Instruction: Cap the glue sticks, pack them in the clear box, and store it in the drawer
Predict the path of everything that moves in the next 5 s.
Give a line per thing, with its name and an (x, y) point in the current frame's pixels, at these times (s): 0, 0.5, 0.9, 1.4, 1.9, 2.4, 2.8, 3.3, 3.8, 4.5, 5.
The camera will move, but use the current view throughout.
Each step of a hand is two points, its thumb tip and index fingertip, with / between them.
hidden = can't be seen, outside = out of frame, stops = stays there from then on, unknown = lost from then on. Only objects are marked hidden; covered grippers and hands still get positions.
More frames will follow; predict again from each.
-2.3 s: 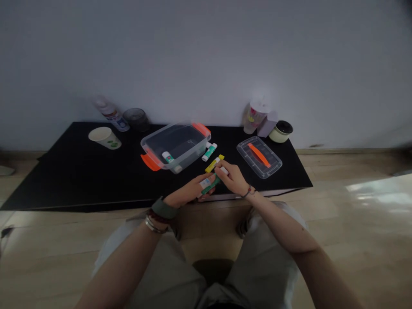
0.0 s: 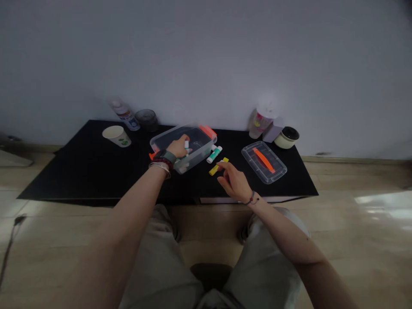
green glue stick: (187, 149) (185, 151) (182, 154) (180, 156) stops
green glue stick: (214, 154) (214, 154) (214, 154) (214, 154) (217, 151) (220, 151) (219, 162) (204, 164) (208, 165) (213, 176) (222, 173)
white glue stick cap: (214, 148) (214, 148) (214, 148) (214, 148) (214, 148) (214, 148) (214, 148) (222, 152) (230, 157) (225, 170) (230, 168)
right hand: (219, 178)/(216, 165) (215, 181)/(211, 170) (212, 180)/(208, 171) (221, 162)/(220, 159) (225, 162)/(223, 158) (235, 150)/(235, 143) (225, 154)/(225, 145) (213, 150)/(212, 146) (228, 160)/(225, 153) (224, 166)/(223, 166) (228, 159)/(232, 168)

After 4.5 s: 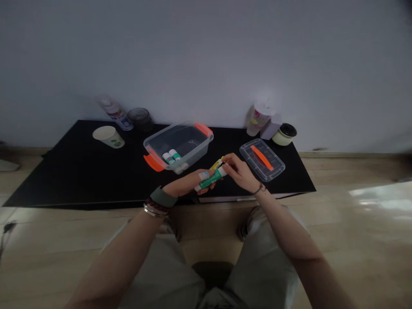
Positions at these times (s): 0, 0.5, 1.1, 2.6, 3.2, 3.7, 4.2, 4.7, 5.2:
green glue stick: (211, 179) (221, 175) (226, 177) (225, 170) (182, 139) (187, 149) (190, 149) (194, 148) (194, 148)
white glue stick cap: (223, 170) (228, 168) hidden (233, 162) (175, 129) (185, 143) (188, 143) (191, 144) (191, 144)
left hand: (219, 171)/(217, 184) (227, 176)/(226, 173) (233, 174)/(232, 180) (225, 174)/(224, 166) (183, 139)/(176, 123) (189, 151)/(185, 143) unknown
right hand: (222, 166)/(221, 166) (226, 159)/(230, 168) (231, 162)/(234, 170) (225, 160)/(226, 163) (222, 167)/(220, 155) (218, 170)/(216, 160) (219, 172)/(217, 164) (230, 163)/(232, 163) (235, 161)/(235, 161)

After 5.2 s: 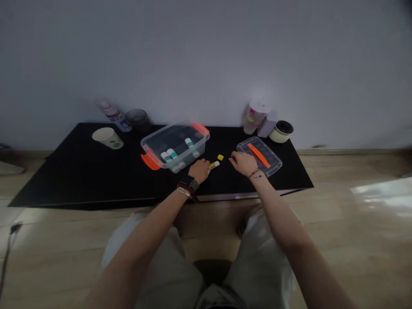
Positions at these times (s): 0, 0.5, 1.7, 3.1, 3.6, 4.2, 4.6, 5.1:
yellow glue stick: (212, 166) (210, 165) (204, 175) (210, 171) (210, 173) (210, 176) (212, 172) (189, 128)
yellow glue stick cap: (220, 157) hidden (220, 160) (217, 165) (218, 168) (218, 172) (219, 165) (182, 121)
left hand: (209, 168)/(210, 166) (214, 166)/(215, 164) (214, 165)/(217, 175) (219, 171)/(218, 172) (222, 172)/(219, 178) (221, 175)/(218, 183) (219, 180)/(219, 177) (194, 131)/(187, 126)
right hand: (231, 159)/(232, 159) (224, 163)/(217, 155) (216, 163)/(221, 160) (218, 155)/(223, 168) (222, 158)/(214, 155) (222, 162)/(216, 158) (215, 164)/(217, 158) (214, 165)/(212, 159)

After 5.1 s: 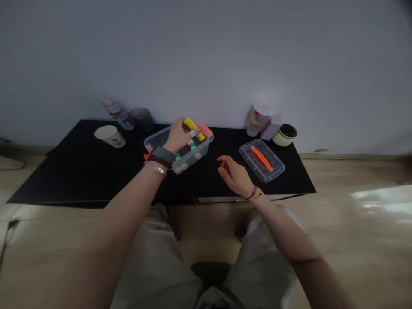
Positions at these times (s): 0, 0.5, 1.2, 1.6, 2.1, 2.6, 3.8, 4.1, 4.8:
yellow glue stick: (196, 130) (199, 140) (194, 152) (233, 166) stops
yellow glue stick cap: (189, 123) (202, 132) (218, 150) (231, 166) stops
clear box with orange latches: (179, 148) (179, 148) (179, 148) (179, 146) (188, 150) (215, 158) stops
clear lid with orange handle: (262, 160) (262, 160) (262, 160) (262, 160) (262, 160) (262, 160) (262, 160) (262, 160) (274, 142)
left hand: (199, 132)/(191, 127) (198, 143)/(195, 132) (193, 145)/(189, 139) (189, 158)/(187, 150) (175, 169)/(185, 162) (193, 175)/(205, 172) (200, 173)/(211, 170) (206, 174)/(212, 168) (190, 161)/(189, 150)
right hand: (219, 168)/(217, 161) (212, 171)/(213, 163) (212, 172)/(214, 166) (217, 171)/(219, 166) (237, 157)/(239, 157) unknown

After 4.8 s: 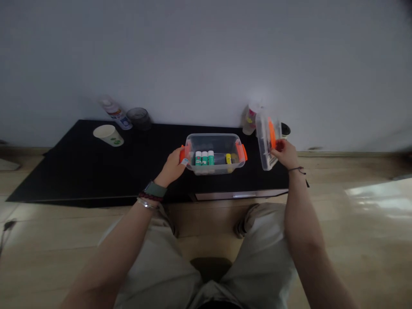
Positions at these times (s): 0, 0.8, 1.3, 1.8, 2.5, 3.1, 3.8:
clear lid with orange handle: (268, 139) (220, 140) (214, 149) stops
left hand: (187, 158)/(187, 148) (187, 151)/(189, 147) (181, 142)/(189, 150) (186, 151)/(186, 146) (195, 146)/(193, 133) (196, 143)/(191, 132) (191, 147)/(191, 142)
right hand: (269, 150)/(271, 146) (233, 146)/(228, 139) (226, 152)/(221, 147) (224, 148)/(222, 142) (221, 147)/(225, 137) (233, 139)/(233, 132) (237, 146)/(239, 147)

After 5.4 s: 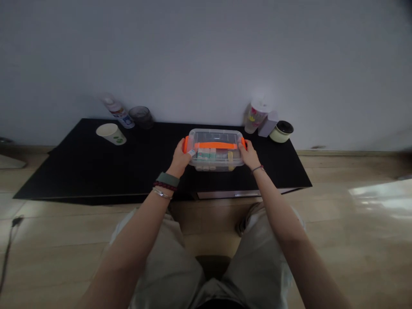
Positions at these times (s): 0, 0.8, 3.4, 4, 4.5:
yellow glue stick: (230, 158) (230, 158) (230, 158) (230, 158) (239, 166)
clear box with orange latches: (216, 153) (216, 152) (214, 155) (215, 153) (238, 166)
clear lid with orange handle: (216, 146) (216, 146) (214, 146) (215, 145) (238, 161)
white drawer: (238, 194) (238, 194) (242, 208) (242, 216) hidden
left hand: (195, 148)/(184, 136) (194, 149)/(189, 134) (209, 228)/(216, 223) (209, 250)/(216, 242) unknown
right hand: (239, 143)/(241, 141) (239, 143)/(241, 141) (220, 144)/(215, 139) (220, 145)/(217, 142) (238, 168)/(235, 156)

